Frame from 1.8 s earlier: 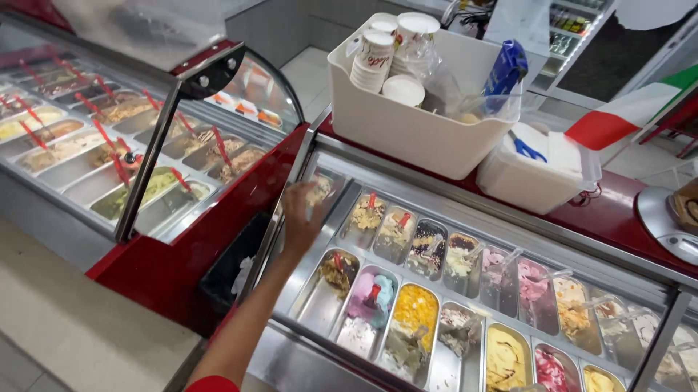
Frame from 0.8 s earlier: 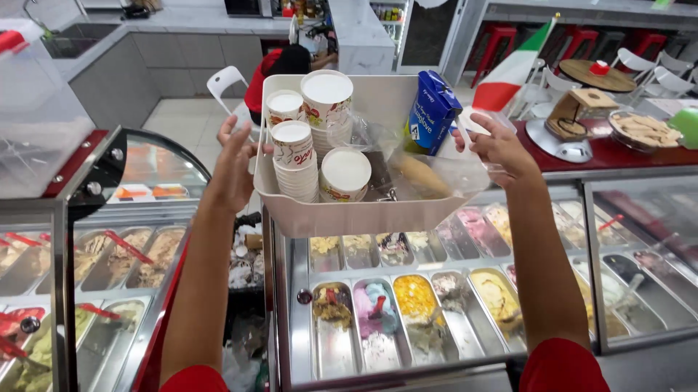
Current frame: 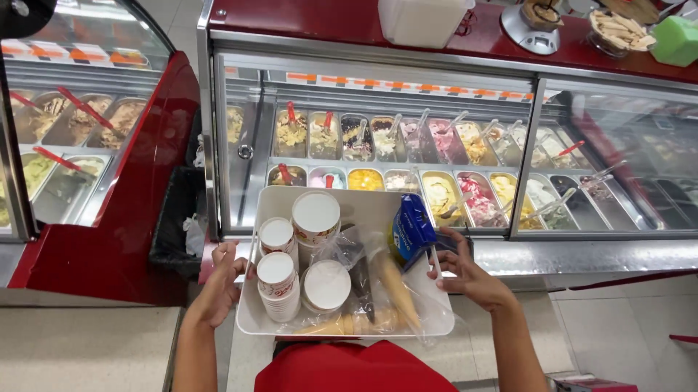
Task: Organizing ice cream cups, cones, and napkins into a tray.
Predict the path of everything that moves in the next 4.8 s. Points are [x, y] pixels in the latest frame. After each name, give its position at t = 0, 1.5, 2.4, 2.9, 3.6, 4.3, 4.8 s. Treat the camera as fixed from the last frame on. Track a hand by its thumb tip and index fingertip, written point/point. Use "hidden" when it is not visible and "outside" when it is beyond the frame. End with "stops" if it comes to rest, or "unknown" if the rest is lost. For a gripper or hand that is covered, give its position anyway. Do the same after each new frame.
white plastic tray: [344, 264] [342, 282] stops
empty clear plastic sleeve: [344, 248] [386, 227] [383, 227] [357, 224] [104, 237] [98, 202] [94, 217]
left hand: [227, 247]/[239, 242] [331, 222]/[348, 231] [293, 230]/[283, 238] [241, 224]/[249, 228] [1, 298]/[20, 296] [71, 197]/[73, 195] [46, 236]/[53, 227]
right hand: [439, 287]/[441, 230] [432, 214]/[430, 191] [481, 205]/[470, 207] [479, 189]/[469, 213] [401, 180]/[393, 180] [404, 196]/[396, 203] [402, 201]/[391, 205]

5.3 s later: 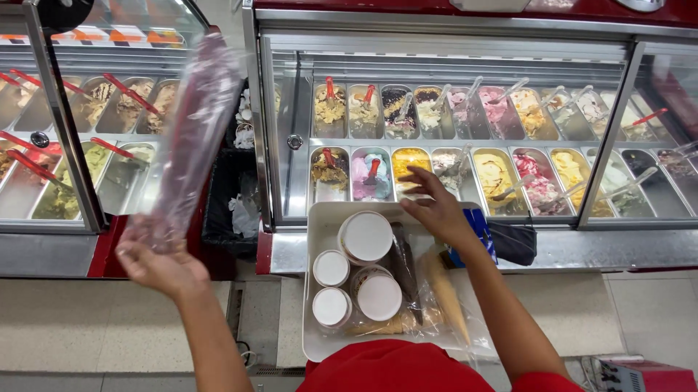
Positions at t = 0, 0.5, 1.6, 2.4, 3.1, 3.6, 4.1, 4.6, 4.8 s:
empty clear plastic sleeve: [191, 142] [456, 188] [459, 20] hidden hidden hidden hidden hidden hidden
tall stack of large paper cups: [365, 237] [365, 237] [365, 237] [377, 209] [420, 205] [448, 180] [506, 201] [525, 214] [533, 220]
short stack of large paper cups: [377, 294] [377, 294] [377, 294] [377, 294] [377, 294] [377, 294] [377, 294] [390, 254] [411, 248]
left hand: [123, 240]/[134, 227] [404, 230]/[418, 220] [355, 219]/[349, 201] [367, 272]/[354, 239] [353, 200]/[350, 195] [412, 172]/[409, 161] [438, 303]/[419, 224] [413, 276]/[393, 234] [429, 268]/[398, 219]
right hand: [404, 204]/[413, 170] [559, 135]/[555, 129] outside [393, 229]/[400, 173] [458, 218]/[487, 163] [497, 197]/[530, 131] [510, 252]/[498, 212] [524, 266]/[528, 215] [528, 275]/[536, 219]

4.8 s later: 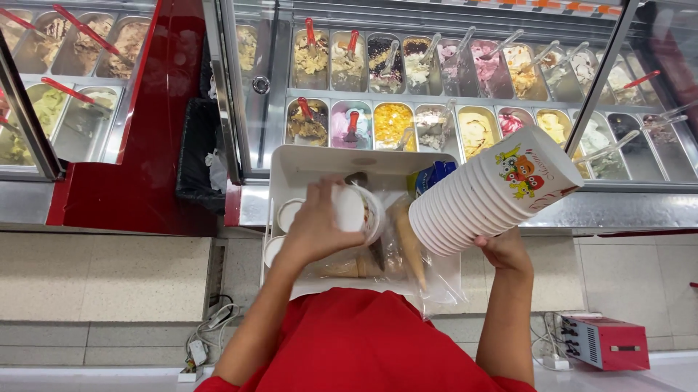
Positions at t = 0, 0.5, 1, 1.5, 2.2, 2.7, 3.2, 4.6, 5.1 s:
white plastic tray: [362, 229] [362, 229] [362, 229] [362, 229] [316, 220] [328, 216] [328, 216] [328, 216] [356, 211]
tall stack of large paper cups: [493, 191] [389, 222] [384, 201] outside outside hidden hidden hidden outside
short stack of large paper cups: [356, 212] [372, 159] [399, 135] outside hidden hidden hidden hidden hidden
stack of small paper cups: [291, 215] [291, 215] [291, 215] [291, 215] [291, 215] [284, 204] [325, 175] [312, 92] outside
stack of small paper cups: [276, 253] [276, 253] [276, 253] [276, 253] [276, 253] [276, 253] [272, 252] outside outside
left hand: [362, 232]/[338, 181] [374, 147]/[362, 108] [393, 142]/[364, 103] [309, 144]/[299, 108] [262, 179]/[261, 141] [254, 206]/[248, 182] [302, 259]/[285, 224] [338, 145]/[300, 92] outside
right hand: [472, 243]/[490, 189] [383, 254]/[403, 181] [387, 228]/[405, 167] [342, 32]/outside outside [310, 222]/[285, 181] [315, 211]/[319, 176] [320, 122]/[351, 51] [414, 174]/[414, 140]

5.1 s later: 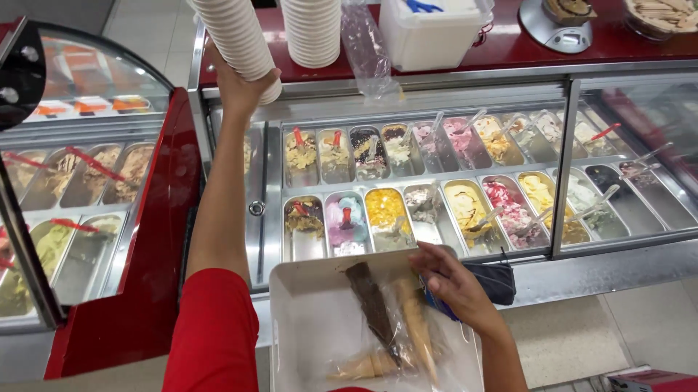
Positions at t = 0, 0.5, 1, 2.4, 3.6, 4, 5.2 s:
white plastic tray: [374, 327] [379, 310] [379, 310] [379, 310] [379, 310] [379, 310] [381, 282]
stack of small paper cups: [245, 52] [269, 33] hidden hidden [258, 45] stops
bagged dark chocolate cones: [372, 305] [372, 305] [385, 283] [284, 169] [208, 51] stops
bagged golden wafer cones: [416, 324] [416, 324] [422, 306] [398, 318] [382, 269] [376, 207] hidden
left hand: [279, 75]/[215, 30] [287, 48]/[232, 5] [367, 271]/[380, 266] [306, 189]/[280, 158] [322, 256]/[317, 185] [387, 236]/[366, 195] [285, 271]/[279, 253]
right hand: [426, 282]/[418, 245] [399, 322]/[392, 301] [419, 298]/[408, 290] [402, 310]/[401, 304] [397, 250]/[398, 242] [395, 231]/[402, 193] [377, 108]/[367, 101]

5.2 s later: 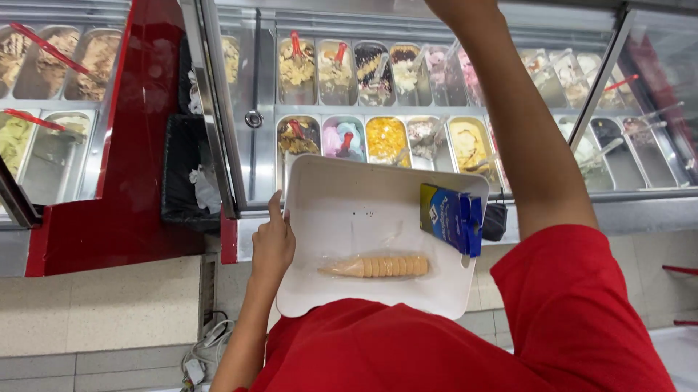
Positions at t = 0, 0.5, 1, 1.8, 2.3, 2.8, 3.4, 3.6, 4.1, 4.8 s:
white plastic tray: [382, 237] [376, 253] [355, 258] [347, 262] [347, 256] [343, 265] [282, 266] [337, 261] [407, 253] [404, 246]
bagged golden wafer cones: [378, 266] [358, 290] [367, 268] outside outside outside stops
blue and green glove packet: [452, 219] [452, 219] [452, 219] [452, 219] [452, 219] [452, 219] [452, 219] [452, 219] [402, 278] [551, 157]
left hand: [286, 218]/[281, 198] [280, 232]/[272, 217] [260, 241]/[252, 224] [248, 248]/[241, 231] [249, 249]/[241, 232] [248, 248]/[244, 238] [193, 290]/[191, 297] [251, 270]/[250, 277] [328, 241]/[316, 231] [331, 230]/[311, 225]
right hand: [426, 42]/[416, 29] [393, 295]/[379, 269] [390, 293]/[379, 266] outside unknown

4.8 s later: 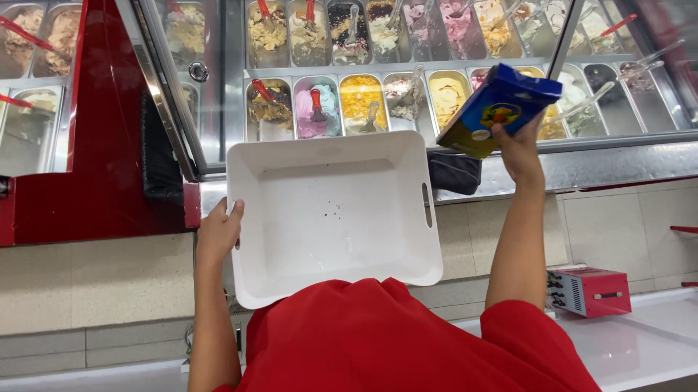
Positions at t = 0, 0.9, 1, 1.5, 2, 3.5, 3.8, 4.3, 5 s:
white plastic tray: [333, 216] [241, 227] [192, 224] outside outside [27, 60] outside [216, 236] [301, 224]
blue and green glove packet: [498, 111] [449, 135] [449, 135] [449, 135] [449, 135] [449, 135] [449, 135] [449, 135] [448, 119]
left hand: [245, 203]/[234, 200] [151, 314]/[132, 320] [122, 337]/[99, 347] outside [36, 246]/outside outside outside [127, 226]/[118, 196] [210, 218]/[213, 196]
right hand: [489, 121]/[536, 96] [419, 140]/[397, 130] [389, 110]/[362, 89] [102, 166]/[97, 150] outside [166, 141]/[175, 105] outside/[2, 270] [335, 249]/[334, 256] [434, 124]/[466, 123]

